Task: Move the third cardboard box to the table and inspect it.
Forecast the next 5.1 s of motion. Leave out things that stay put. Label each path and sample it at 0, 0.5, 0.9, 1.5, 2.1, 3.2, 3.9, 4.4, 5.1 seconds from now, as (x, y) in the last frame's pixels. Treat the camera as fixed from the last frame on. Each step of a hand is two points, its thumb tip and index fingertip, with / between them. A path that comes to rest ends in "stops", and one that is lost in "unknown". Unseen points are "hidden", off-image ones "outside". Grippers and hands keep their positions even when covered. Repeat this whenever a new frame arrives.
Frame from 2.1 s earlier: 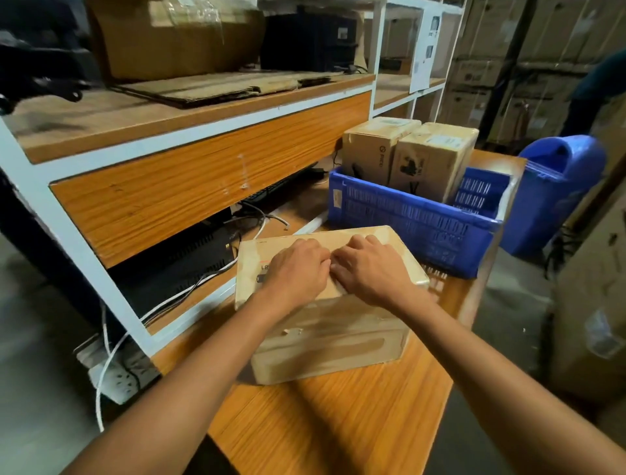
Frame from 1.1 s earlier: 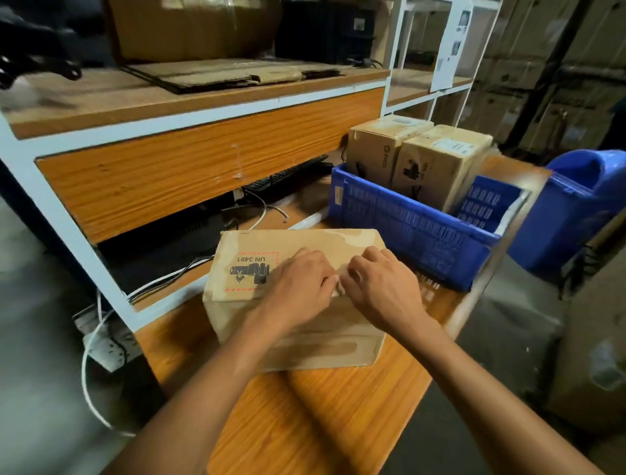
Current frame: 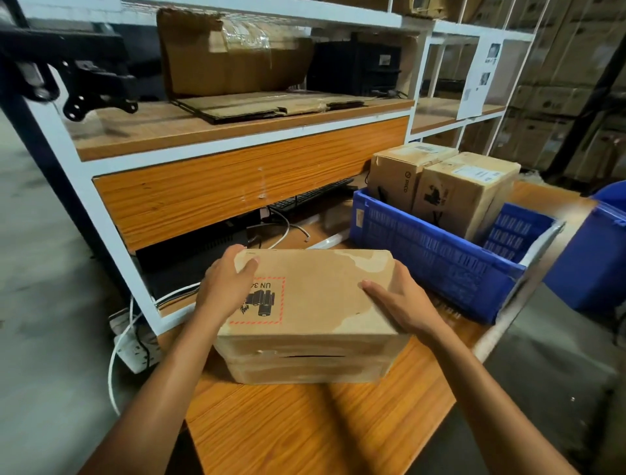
worn cardboard box with torn patches: (311, 311) (306, 320) (305, 321) (296, 330) stops
left hand: (253, 254)/(240, 243) (239, 283)/(231, 273) (245, 320)/(241, 327) (261, 338)/(263, 315) (258, 324)/(264, 291) (304, 291)/(302, 265) (320, 305)/(320, 279) (319, 327)/(325, 303) (295, 331)/(296, 299)
right hand: (362, 280)/(384, 257) (361, 313)/(395, 272) (363, 328)/(383, 317) (265, 338)/(274, 313) (264, 315)/(274, 304) (298, 305)/(320, 272) (331, 308)/(337, 304) (327, 329)/(331, 324) (318, 332)/(333, 326)

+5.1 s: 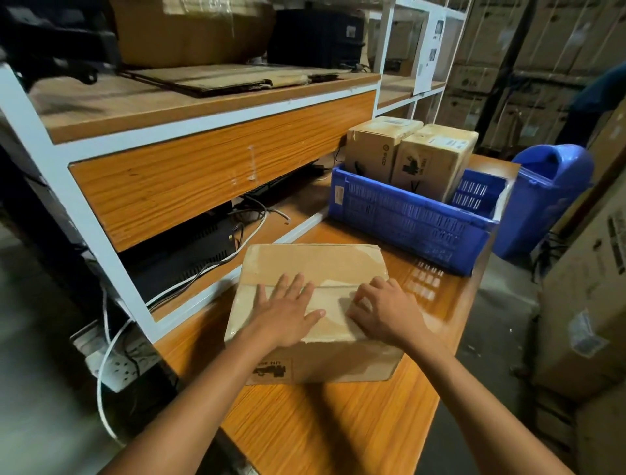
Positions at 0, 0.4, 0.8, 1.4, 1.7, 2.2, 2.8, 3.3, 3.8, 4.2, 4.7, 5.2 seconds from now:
worn cardboard box with torn patches: (315, 311) (315, 311) (319, 299) (314, 285) (317, 287) (319, 281) (319, 281) (319, 281) (319, 281) (337, 298) (341, 336) (343, 279)
left hand: (321, 308)/(311, 277) (280, 282)/(247, 260) (266, 264)/(241, 247) (229, 240)/(226, 244) (256, 261)/(264, 263) (281, 253)/(278, 266) (318, 246)/(318, 239) (358, 252)/(357, 236) (361, 254)/(356, 261) (297, 230)/(281, 233) (302, 221)/(320, 250) (284, 197)/(313, 213)
right hand: (346, 304)/(355, 297) (346, 286)/(371, 264) (363, 271)/(395, 251) (395, 243)/(401, 245) (380, 255)/(379, 256) (298, 271)/(303, 270) (323, 232)/(322, 238) (361, 236)/(361, 242) (378, 250)/(374, 248) (405, 242)/(392, 241) (397, 234)/(369, 257) (419, 199)/(375, 204)

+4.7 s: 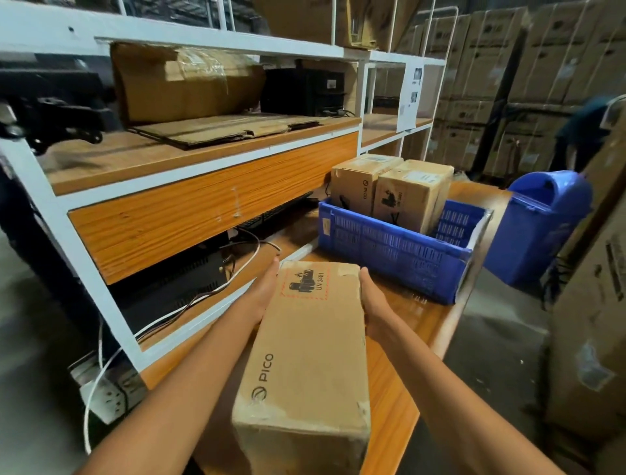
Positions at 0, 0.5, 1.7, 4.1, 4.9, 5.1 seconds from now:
worn cardboard box with torn patches: (307, 362) (301, 307) (289, 310) (292, 368) (285, 310) (287, 317)
left hand: (274, 254)/(294, 280) (251, 234)/(280, 247) (291, 273)/(289, 249) (238, 301)/(251, 316) (224, 254)/(257, 253) (223, 263)/(252, 263)
right hand: (359, 265)/(335, 286) (364, 234)/(332, 238) (290, 276)/(296, 254) (337, 319)/(323, 340) (322, 263)/(308, 275) (338, 266)/(317, 278)

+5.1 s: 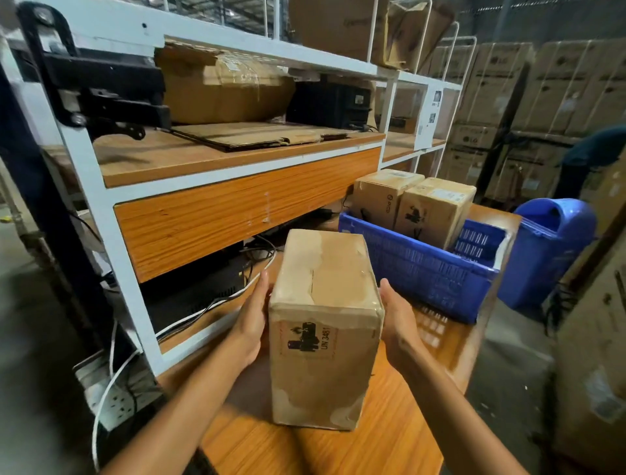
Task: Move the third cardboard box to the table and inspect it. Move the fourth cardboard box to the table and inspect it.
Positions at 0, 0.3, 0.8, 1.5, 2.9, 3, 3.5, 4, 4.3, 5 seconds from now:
worn cardboard box with torn patches: (325, 328) (328, 330) (328, 330) (328, 330) (408, 354) (406, 351) (367, 274) (343, 256) (341, 248) (368, 246)
left hand: (269, 268)/(296, 270) (298, 265)/(307, 262) (324, 280)/(319, 252) (313, 249)/(317, 241) (349, 324)/(333, 324) (346, 324)/(336, 323) (326, 286)/(306, 279) (324, 283)/(306, 279) (318, 273)/(303, 270) (355, 280)/(327, 267)
right hand: (381, 279)/(358, 290) (363, 265)/(361, 266) (323, 271)/(330, 262) (328, 256)/(331, 252) (447, 312)/(448, 317) (445, 311)/(444, 313) (401, 259)/(401, 255) (370, 262)/(368, 251) (364, 246)/(362, 243) (404, 263)/(400, 251)

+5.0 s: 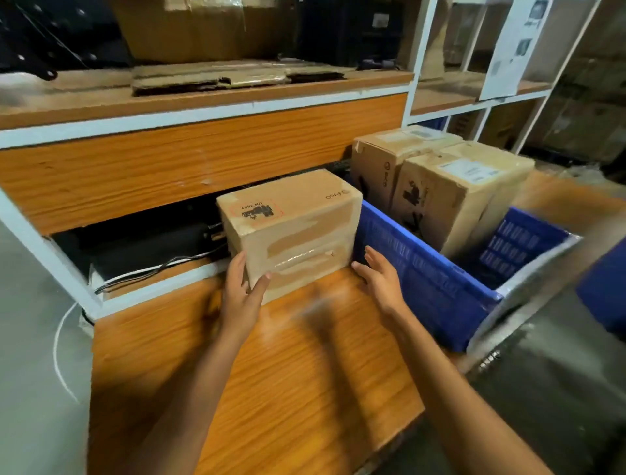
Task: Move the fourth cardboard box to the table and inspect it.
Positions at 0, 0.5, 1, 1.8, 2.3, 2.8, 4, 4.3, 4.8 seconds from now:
clean taped PICO cardboard box: hidden hidden hidden hidden hidden hidden hidden outside (244, 471)
left hand: (271, 273)/(247, 251) (350, 463)/(353, 396) unknown
right hand: (355, 263)/(364, 245) outside unknown

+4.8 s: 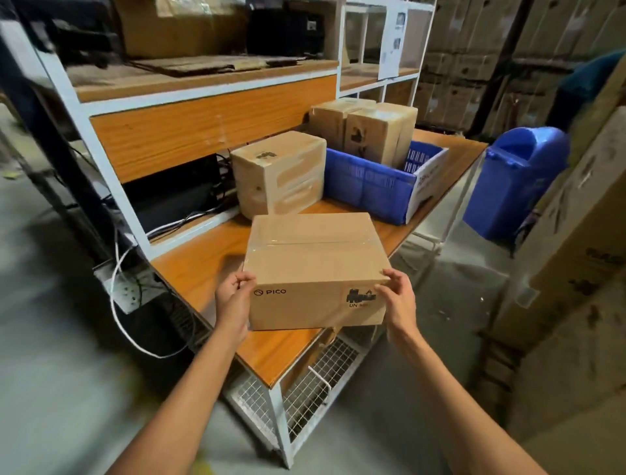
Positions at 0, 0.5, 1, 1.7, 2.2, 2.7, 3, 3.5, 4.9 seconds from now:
clean taped PICO cardboard box: (315, 270) (309, 257) stops
left hand: (255, 282)/(255, 281) (270, 261)/(268, 252) (269, 252)/(269, 255) (277, 234)/(274, 216) (297, 225)/(295, 209) (313, 233)/(311, 214) (320, 247)/(321, 225) (276, 259)/(293, 221) (273, 216)/(244, 203)
right hand: (376, 289)/(381, 274) (345, 258)/(342, 251) (303, 256)/(305, 254) (273, 240)/(279, 221) (297, 227)/(305, 209) (311, 231)/(314, 216) (325, 247)/(324, 227) (347, 249)/(333, 224) (318, 218)/(337, 202)

